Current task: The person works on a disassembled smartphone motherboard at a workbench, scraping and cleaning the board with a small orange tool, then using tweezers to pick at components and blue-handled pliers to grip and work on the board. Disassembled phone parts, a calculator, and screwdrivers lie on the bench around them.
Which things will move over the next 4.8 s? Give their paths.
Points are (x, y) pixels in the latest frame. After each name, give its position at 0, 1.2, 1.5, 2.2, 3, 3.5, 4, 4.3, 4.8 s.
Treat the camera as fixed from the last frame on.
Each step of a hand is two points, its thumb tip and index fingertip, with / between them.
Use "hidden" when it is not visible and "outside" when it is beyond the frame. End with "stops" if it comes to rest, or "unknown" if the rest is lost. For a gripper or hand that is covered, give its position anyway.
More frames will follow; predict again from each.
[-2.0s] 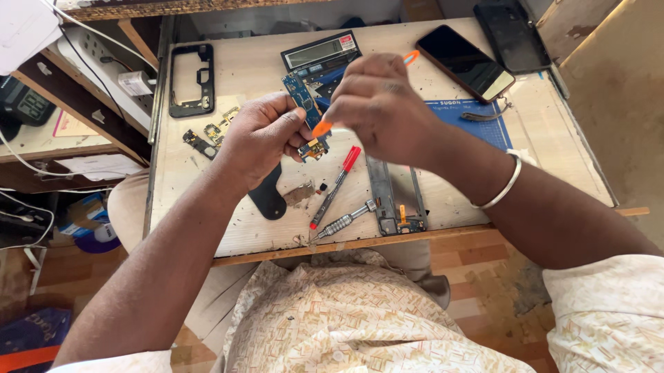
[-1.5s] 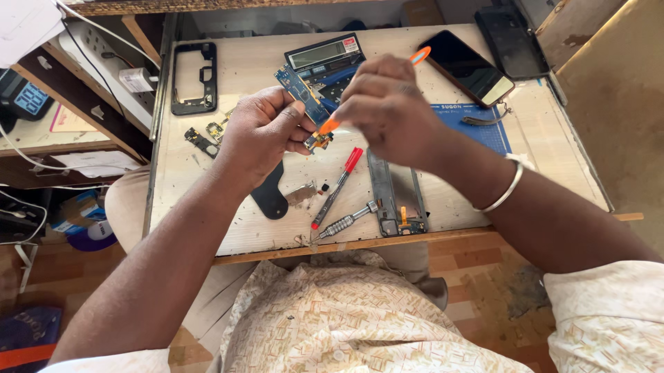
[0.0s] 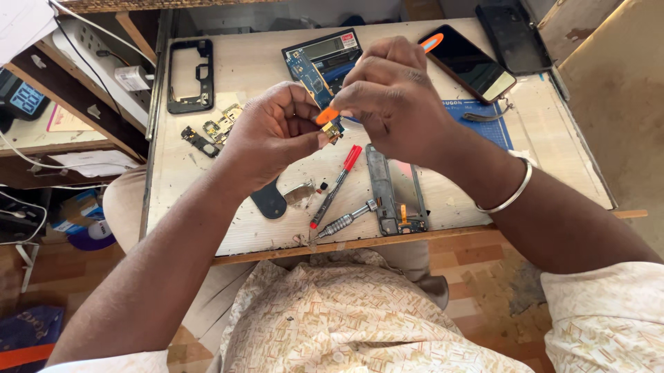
blue phone circuit board: (314, 88) (330, 124) (331, 127) (324, 123) (328, 125) (318, 108) (307, 95) (326, 109) (325, 131)
orange toothbrush: (379, 79) (392, 63) (393, 63) (392, 62) (396, 60) (415, 65) (410, 79) (415, 75) (401, 96)
left hand: (328, 137)/(323, 105) (325, 149)/(321, 137) (323, 151)/(324, 140) (317, 145)/(323, 137) (312, 149)/(322, 140) (313, 134)/(314, 125) (302, 121)/(315, 91) (307, 117)/(325, 99) (310, 139)/(309, 113)
right hand: (352, 103)/(345, 111) (360, 88)/(349, 96) (358, 91)/(351, 98) (355, 93)/(349, 98) (367, 82)/(357, 90) (374, 66)/(369, 59) (362, 76)/(363, 71) (369, 68)/(370, 63) (356, 107)/(345, 94)

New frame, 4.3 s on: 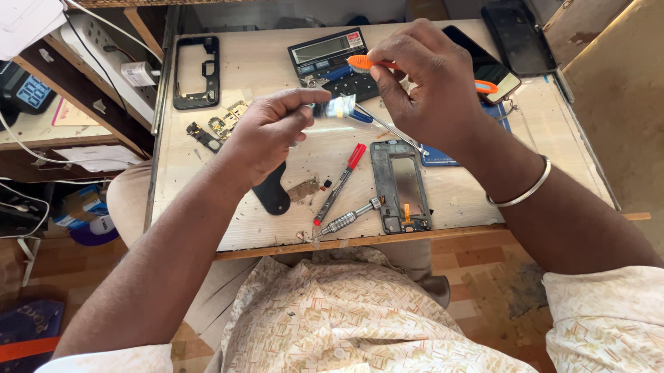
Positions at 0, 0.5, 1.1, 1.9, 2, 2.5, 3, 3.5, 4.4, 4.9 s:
blue phone circuit board: (330, 108) (329, 130) (329, 118) (327, 122) (320, 119) (328, 114) (325, 122) (321, 106) (330, 102) (328, 102)
orange toothbrush: (420, 75) (406, 95) (406, 65) (385, 73) (374, 74) (386, 68) (379, 75) (375, 73) (407, 49) (409, 55)
left hand: (311, 115)/(330, 97) (314, 137)/(313, 112) (324, 136)/(331, 108) (331, 138)/(337, 104) (327, 136)/(332, 103) (329, 138)/(332, 102) (333, 139)/(335, 102) (330, 133)/(330, 93) (325, 132)/(329, 91) (320, 131)/(328, 92)
right hand: (375, 67)/(376, 62) (361, 106)/(350, 93) (354, 95)/(348, 101) (349, 105)/(339, 109) (347, 109)/(335, 113) (349, 98)/(335, 103) (339, 107)/(329, 109) (349, 112)/(339, 115) (376, 73)/(362, 83) (369, 72)/(364, 83)

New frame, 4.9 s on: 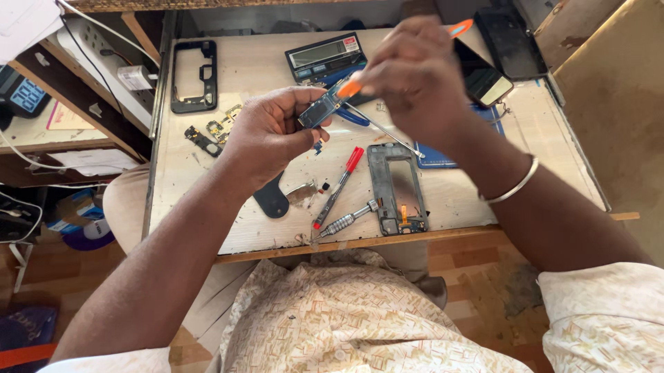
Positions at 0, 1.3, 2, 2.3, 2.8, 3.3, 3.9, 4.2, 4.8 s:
blue phone circuit board: (325, 105) (312, 116) (314, 110) (319, 106) (314, 107) (328, 102) (290, 86) (285, 86) (297, 90)
orange toothbrush: (405, 59) (369, 84) (369, 92) (382, 81) (383, 72) (410, 59) (403, 81) (387, 90) (392, 75)
left hand: (317, 133)/(325, 95) (321, 139)/(330, 101) (325, 136)/(329, 94) (317, 137)/(325, 90) (316, 130)/(324, 91) (307, 131)/(321, 96) (308, 107)/(298, 95) (305, 108)/(303, 88) (298, 102)/(309, 88)
right hand: (366, 75)/(361, 87) (344, 109)/(335, 112) (338, 119)/(327, 119) (346, 104)/(336, 108) (358, 95)/(348, 104) (382, 70)/(369, 79) (356, 100)/(349, 97) (347, 113)/(339, 111) (345, 99)/(338, 101)

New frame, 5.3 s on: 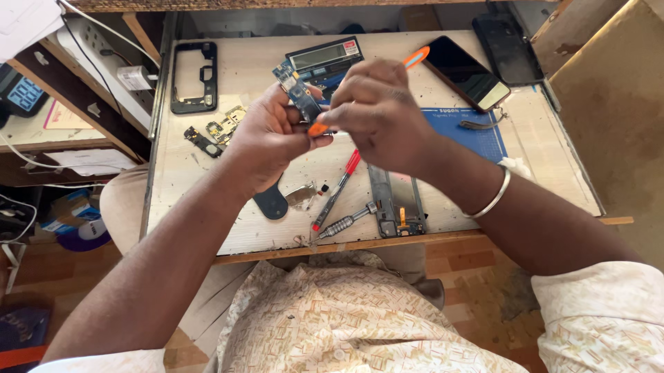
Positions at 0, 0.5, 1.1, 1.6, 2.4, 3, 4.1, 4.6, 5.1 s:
blue phone circuit board: (300, 96) (318, 111) (321, 138) (323, 140) (310, 112) (316, 119) (317, 136) (327, 140) (329, 142)
orange toothbrush: (369, 91) (379, 76) (384, 71) (382, 80) (413, 79) (403, 125) (379, 119) (381, 115) (385, 120)
left hand: (318, 141)/(318, 98) (330, 143)/(329, 119) (329, 149)/(331, 146) (328, 150)/(336, 144) (321, 129)/(322, 120) (316, 142)/(327, 125) (316, 130)/(311, 104) (322, 130)/(319, 104) (324, 136)/(325, 105)
right hand: (343, 115)/(329, 120) (343, 102)/(329, 109) (353, 94)/(341, 105) (360, 100)/(345, 107) (371, 94)/(364, 87) (357, 89)/(357, 78) (362, 118)/(343, 104) (344, 119)/(319, 108) (342, 117)/(318, 111)

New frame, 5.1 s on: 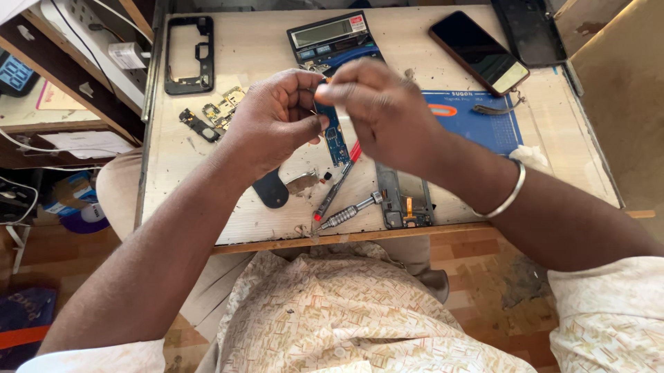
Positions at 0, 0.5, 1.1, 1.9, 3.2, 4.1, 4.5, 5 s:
blue phone circuit board: (332, 127) (329, 122) (328, 121) (325, 130) (313, 101) (280, 96) (288, 99) (305, 105)
orange toothbrush: (392, 105) (390, 112) (387, 106) (382, 117) (384, 101) (407, 80) (432, 94) (472, 116)
thin metal spudger: (387, 115) (387, 115) (387, 115) (387, 115) (387, 115) (387, 115) (389, 107) (399, 80)
left hand: (327, 121)/(328, 88) (324, 118)/(325, 82) (324, 122)/(328, 80) (324, 131)/(329, 90) (303, 100)/(302, 82) (266, 83)/(268, 74) (278, 87)/(273, 75) (294, 98)/(294, 87)
right hand: (346, 100)/(321, 94) (342, 106)/(320, 100) (343, 101)/(320, 96) (335, 116)/(314, 108) (348, 125)/(321, 128) (384, 79)/(371, 69) (384, 116)/(381, 100) (374, 77)/(393, 72)

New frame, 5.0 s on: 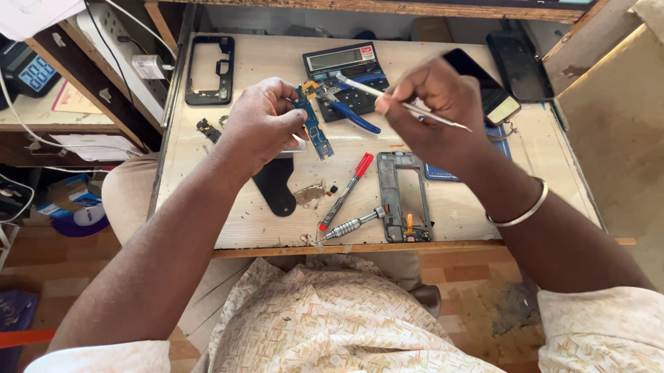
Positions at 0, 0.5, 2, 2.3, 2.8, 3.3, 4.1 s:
blue phone circuit board: (312, 122) (321, 127) (323, 118) (323, 126) (326, 122) (328, 128) (327, 129)
thin metal spudger: (405, 104) (366, 129) (366, 129) (368, 125) (365, 130) (368, 138) (367, 139)
right hand: (381, 100)/(398, 97) (360, 137)/(358, 130) (352, 135)/(350, 128) (358, 134)/(355, 125) (362, 140)/(354, 131) (360, 141)/(350, 137) (357, 142)/(351, 138)

